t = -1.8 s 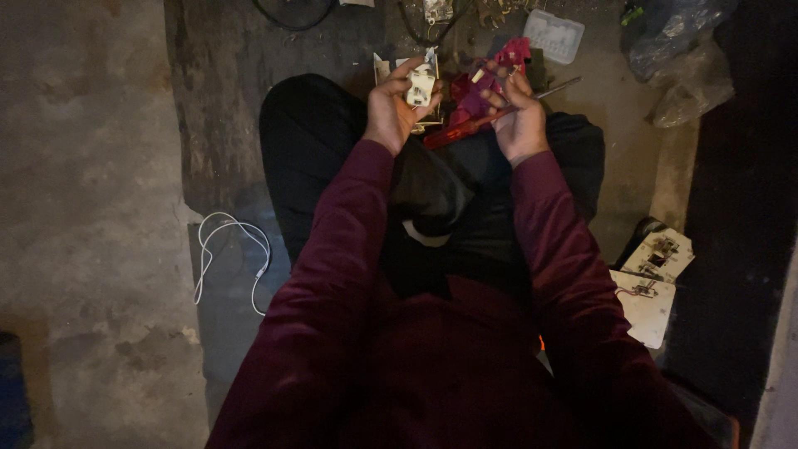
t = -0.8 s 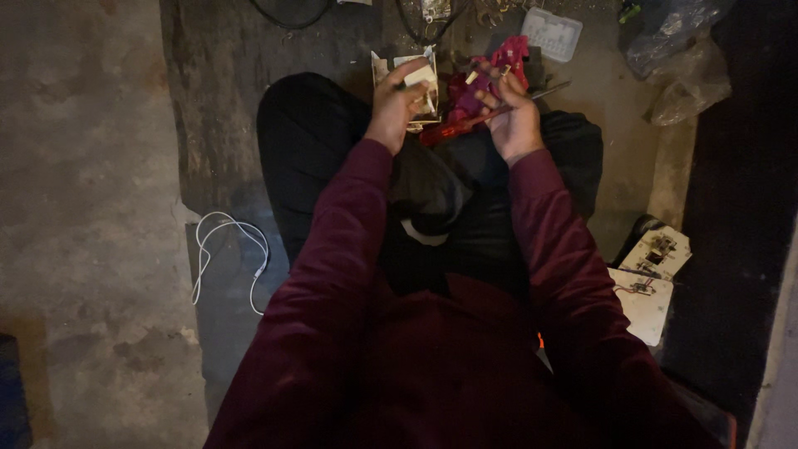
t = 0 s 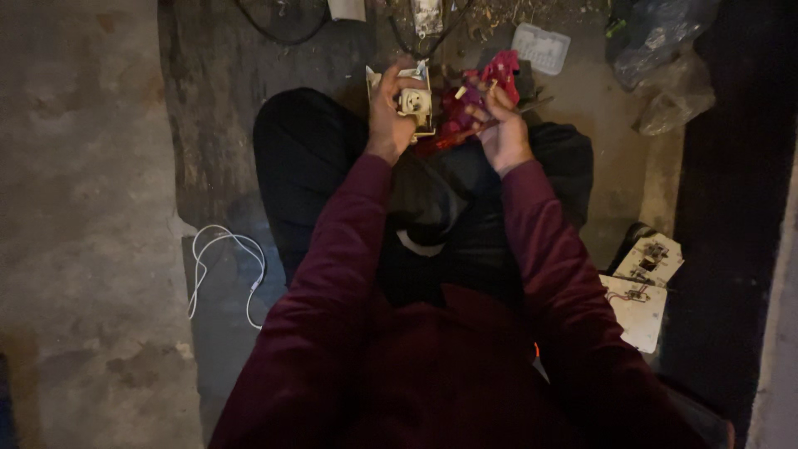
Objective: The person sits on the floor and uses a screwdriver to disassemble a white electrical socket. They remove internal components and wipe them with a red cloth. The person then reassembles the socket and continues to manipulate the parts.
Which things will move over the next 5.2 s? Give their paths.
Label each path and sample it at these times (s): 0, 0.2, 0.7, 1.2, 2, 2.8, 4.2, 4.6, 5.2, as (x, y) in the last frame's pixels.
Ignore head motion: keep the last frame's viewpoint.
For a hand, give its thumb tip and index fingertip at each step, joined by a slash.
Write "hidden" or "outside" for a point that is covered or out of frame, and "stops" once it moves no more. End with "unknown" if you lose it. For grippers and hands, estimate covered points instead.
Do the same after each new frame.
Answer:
white electrical socket module: (414, 102) (412, 90) (404, 83) (406, 82) (412, 79) (414, 80) (411, 81) (403, 80) (399, 81)
red-handled screwdriver: (471, 131) (469, 129) (469, 130) (468, 131) (471, 132) (471, 132) (462, 125) (438, 129) (431, 129)
short wire with small connectors: (478, 86) (476, 85) (472, 89) (474, 94) (485, 105) (487, 102) hidden hidden hidden
left hand: (390, 68)/(413, 72) (424, 97)/(393, 62) (391, 72)/(396, 75) (388, 72)/(407, 83) (393, 72)/(414, 77) (404, 73)/(403, 78) (422, 95)/(408, 64) (378, 72)/(396, 74) (379, 76)/(398, 77)
right hand: (492, 95)/(483, 80) (491, 93)/(484, 79) (492, 92)/(483, 85) (491, 94)/(480, 83) (495, 94)/(487, 89) (496, 94)/(490, 88) (450, 109)/(467, 96) (432, 135)/(437, 119) (425, 147)/(430, 136)

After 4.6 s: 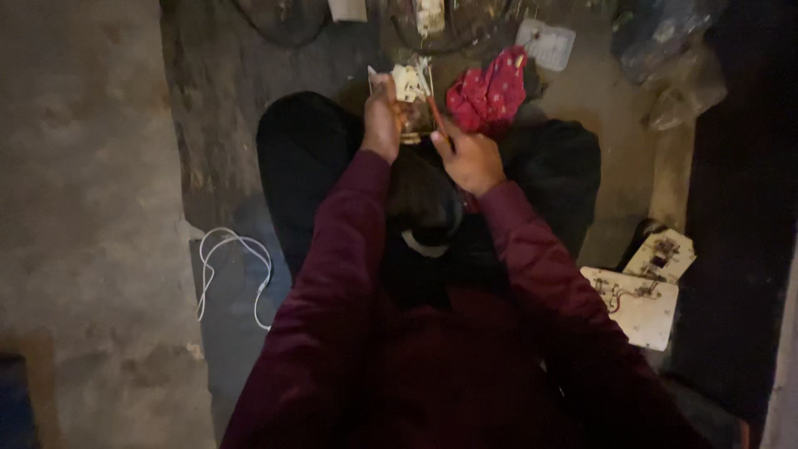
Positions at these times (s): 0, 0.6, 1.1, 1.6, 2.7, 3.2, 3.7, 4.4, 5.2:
white electrical socket module: (408, 82) (403, 83) (394, 77) (397, 72) (400, 74) (382, 59) (384, 61) (403, 75) (412, 92)
red-handled screwdriver: (443, 131) (439, 130) (493, 116) (473, 102) (443, 121) (436, 126) (435, 127) (477, 95) (445, 148)
red patterned cloth: (487, 94) (487, 94) (487, 94) (487, 94) (487, 94) (487, 94) (487, 94) (487, 94) (519, 89)
left hand: (382, 75)/(401, 77) (383, 78)/(403, 79) (410, 84)/(387, 60) (379, 66)/(398, 68) (379, 70)/(393, 69) (365, 60)/(378, 52) (367, 64)/(378, 58) (382, 67)/(396, 59) (426, 92)/(420, 82)
right hand: (437, 137)/(442, 121) (430, 149)/(435, 138) (469, 128)/(487, 96) (467, 129)/(475, 101) (452, 135)/(453, 118) (452, 141)/(452, 128) (450, 142)/(448, 131) (482, 120)/(479, 112) (482, 95)/(486, 81)

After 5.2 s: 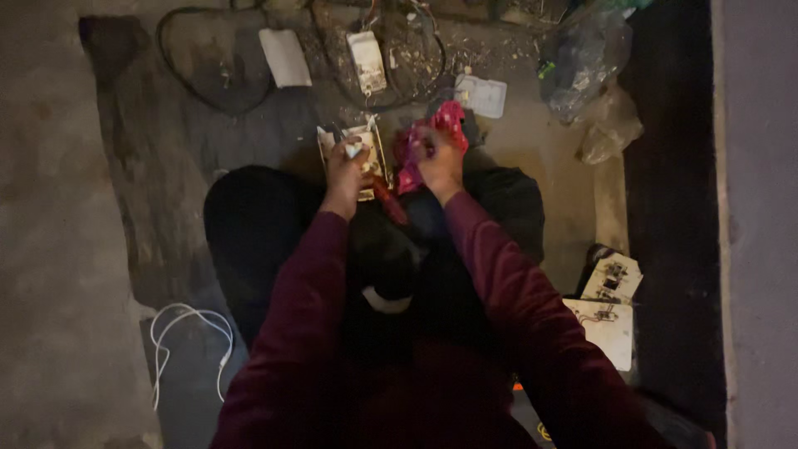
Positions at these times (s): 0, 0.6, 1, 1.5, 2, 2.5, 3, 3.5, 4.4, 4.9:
white electrical socket module: (354, 150) (353, 166) (355, 162) (371, 168) (377, 173) (376, 174) (364, 171) stops
red patterned cloth: (430, 141) (411, 140) stops
short wire with small connectors: hidden (467, 105) (413, 141) (394, 155) stops
left hand: (366, 148)/(360, 140) (368, 164)/(361, 155) (374, 155)/(368, 150) (384, 159)/(384, 147) (388, 157)/(386, 154) (383, 155)/(375, 133) (392, 162)/(385, 152) stops
right hand: (417, 144)/(419, 132) (458, 99)/(463, 93) (411, 161)/(414, 151) (393, 169)/(392, 161) (397, 167)/(392, 163) (398, 169)/(393, 163) (403, 164)/(400, 157) (403, 164)/(400, 157) (403, 166)/(404, 148) (402, 166)/(403, 148)

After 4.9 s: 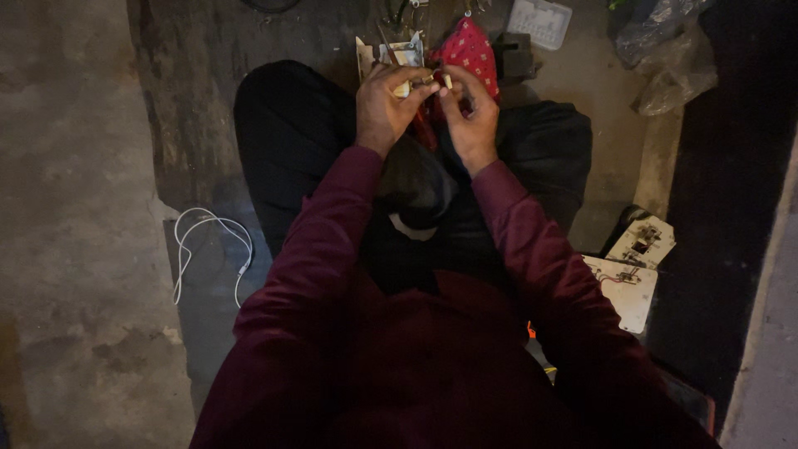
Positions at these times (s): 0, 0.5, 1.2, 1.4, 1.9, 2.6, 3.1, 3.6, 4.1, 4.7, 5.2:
white electrical socket module: (401, 89) (400, 89) (400, 89) (403, 94) (398, 95) (414, 115) (415, 112) (405, 95) (408, 91) (411, 102) (415, 96)
red patterned cloth: (465, 57) (465, 57) (465, 57) (465, 57) (465, 57) (465, 57) (465, 57) (465, 69) (463, 86) (456, 95) (456, 95)
short wire with small connectors: (438, 76) (439, 72) (442, 69) (445, 73) (448, 64) (459, 75) (444, 79) (437, 67) (435, 59) (439, 72) (438, 66)
left hand: (435, 88)/(426, 74) (433, 84)/(425, 73) (432, 80)/(426, 71) (436, 92)/(431, 77) (396, 57)/(406, 59) (412, 87)/(409, 52) (416, 84)/(415, 78) (397, 69)/(408, 63) (394, 79)/(407, 60) (414, 74)/(416, 68) (413, 68)/(416, 68)
right hand: (444, 91)/(449, 69) (446, 89)/(450, 63) (458, 82)/(454, 72) (463, 81)/(455, 72) (494, 75)/(491, 65) (493, 75)/(474, 70) (472, 82)/(463, 79) (454, 116)/(463, 110) (467, 93)/(469, 91) (424, 98)/(430, 88) (443, 92)/(442, 86)

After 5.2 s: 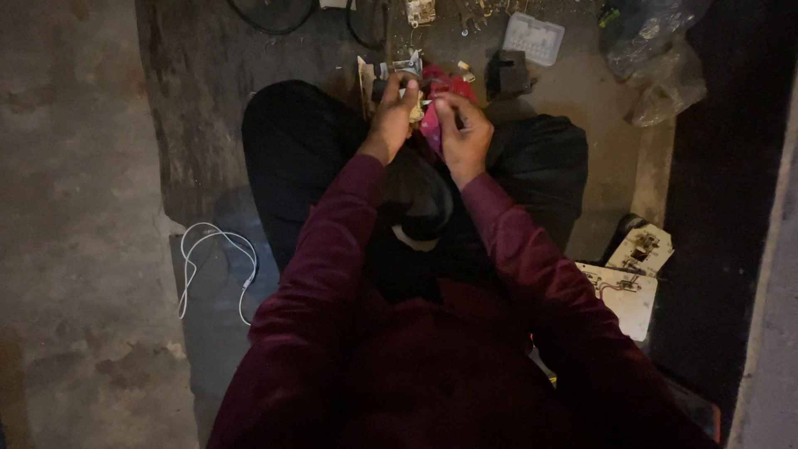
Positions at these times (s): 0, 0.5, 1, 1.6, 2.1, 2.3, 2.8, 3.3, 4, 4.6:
left hand: (413, 82)/(416, 82) (413, 83)/(414, 83) (401, 75)/(416, 77) (408, 78)/(420, 71) (422, 85)/(420, 76) (418, 82)/(420, 79) (425, 88)/(419, 76) (429, 91)/(420, 75) (425, 90)/(414, 74) (432, 93)/(421, 78)
right hand: (442, 104)/(441, 98) (434, 116)/(431, 99) (427, 117)/(426, 102) (428, 117)/(430, 102) (434, 112)/(436, 102) (434, 112)/(434, 99) (435, 113)/(435, 104) (442, 106)/(438, 104) (464, 102)/(456, 105) (444, 97)/(445, 102)

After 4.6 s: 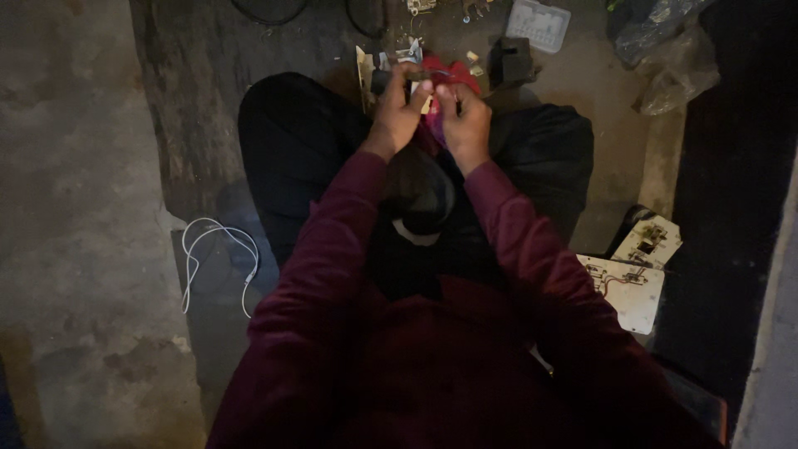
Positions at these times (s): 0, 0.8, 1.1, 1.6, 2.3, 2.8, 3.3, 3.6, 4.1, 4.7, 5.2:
white electrical socket module: (421, 96) (413, 93) (416, 98) (417, 96) (408, 102) (407, 104) (407, 102) (407, 101) (407, 99) stops
red patterned cloth: (446, 90) (453, 102) (442, 102) (444, 106) (439, 97) (435, 101) (431, 103) (430, 103) (429, 106) (422, 109) (424, 100)
left hand: (429, 83)/(418, 68) (410, 68)/(402, 61) (415, 73)/(408, 68) (415, 73)/(411, 71) (405, 75)/(414, 79) (403, 71)/(415, 79) (402, 73)/(414, 79) (403, 73)/(413, 79) (404, 70)/(415, 85) (402, 72)/(413, 71) (407, 73)/(410, 72)
right hand: (442, 88)/(443, 93) (490, 67)/(484, 92) (437, 94)/(440, 86) (460, 88)/(449, 93) (423, 106)/(423, 97) (446, 93)/(458, 100) (439, 96)/(441, 89) (443, 94)/(439, 82) (441, 94)/(447, 92) (414, 117)/(414, 94) (416, 109)/(423, 101)

